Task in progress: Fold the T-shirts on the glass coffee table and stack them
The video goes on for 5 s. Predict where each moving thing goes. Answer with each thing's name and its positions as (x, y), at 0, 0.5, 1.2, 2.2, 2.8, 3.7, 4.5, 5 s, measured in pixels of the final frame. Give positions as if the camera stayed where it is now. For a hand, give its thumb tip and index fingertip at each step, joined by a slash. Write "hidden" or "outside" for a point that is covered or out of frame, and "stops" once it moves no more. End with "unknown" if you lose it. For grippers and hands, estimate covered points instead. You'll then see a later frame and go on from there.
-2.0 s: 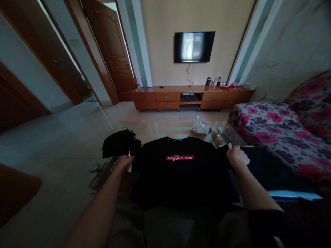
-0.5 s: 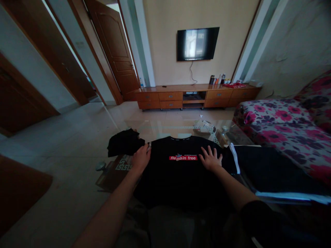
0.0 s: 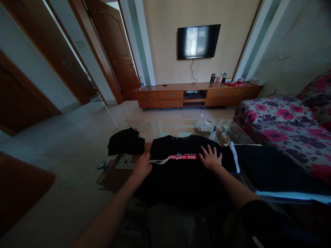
left hand: (149, 165)/(152, 159) (143, 173)/(145, 168) (141, 175)/(145, 166) (141, 169)/(138, 174) (157, 164)/(154, 154) (161, 164)/(160, 153) (165, 163)/(164, 153) unknown

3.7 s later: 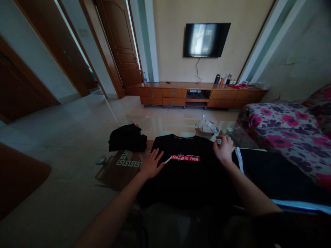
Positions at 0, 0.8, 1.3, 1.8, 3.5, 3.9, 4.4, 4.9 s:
right hand: (216, 142)/(217, 138) (234, 156)/(239, 153) (220, 159)/(215, 153) (215, 164)/(211, 160) (237, 180)/(231, 171) (235, 185)/(224, 174) (230, 186)/(221, 175) (236, 187)/(229, 176)

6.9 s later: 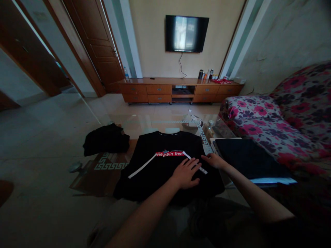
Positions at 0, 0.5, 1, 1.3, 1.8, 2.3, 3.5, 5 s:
left hand: (200, 181)/(202, 165) (201, 181)/(203, 165) (200, 180)/(202, 164) (196, 171)/(198, 160) (145, 156)/(142, 149) (144, 165)/(142, 154) (142, 155)/(140, 145) (118, 215)/(119, 212)
right hand: (202, 157)/(206, 161) (203, 154)/(207, 161) (209, 152)/(211, 155) (196, 151)/(200, 143) (192, 151)/(195, 143) (187, 161)/(191, 150) (193, 151)/(196, 142) (227, 210)/(228, 206)

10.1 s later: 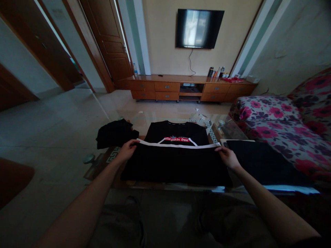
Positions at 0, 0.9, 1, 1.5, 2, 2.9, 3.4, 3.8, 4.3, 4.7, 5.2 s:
left hand: (137, 148)/(140, 143) (136, 164)/(131, 161) (133, 169)/(128, 168) (125, 183)/(125, 177) (124, 182)/(120, 178) (164, 167)/(164, 153) (176, 168)/(176, 154) (171, 174)/(169, 155) (146, 166)/(143, 152) (146, 168)/(141, 159) (151, 152)/(149, 144)
right hand: (219, 151)/(216, 151) (219, 165)/(221, 162) (221, 171)/(223, 167) (228, 186)/(226, 177) (230, 179)/(229, 171) (190, 169)/(188, 156) (172, 161)/(172, 151) (177, 170)/(176, 156) (204, 169)/(207, 157) (208, 167)/(215, 158) (197, 150)/(200, 141)

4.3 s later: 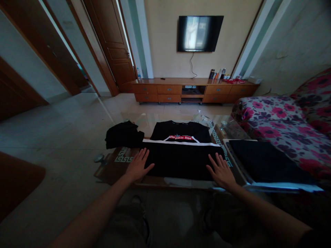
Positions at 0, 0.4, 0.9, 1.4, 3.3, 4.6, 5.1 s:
black T-shirt with red "Remain free" print and white trim: (181, 154) (180, 156) (180, 156) (180, 157) (180, 157) (182, 167) (182, 167)
left hand: (153, 164)/(149, 151) (152, 166)/(147, 158) (157, 152)/(155, 144) (153, 152)/(152, 145) (157, 132)/(159, 125) (139, 171)/(143, 168) (138, 171)/(141, 169)
right hand: (208, 167)/(210, 156) (212, 166)/(218, 156) (200, 149)/(203, 141) (206, 151)/(208, 144) (202, 132)/(199, 121) (229, 168)/(224, 166) (231, 169)/(226, 169)

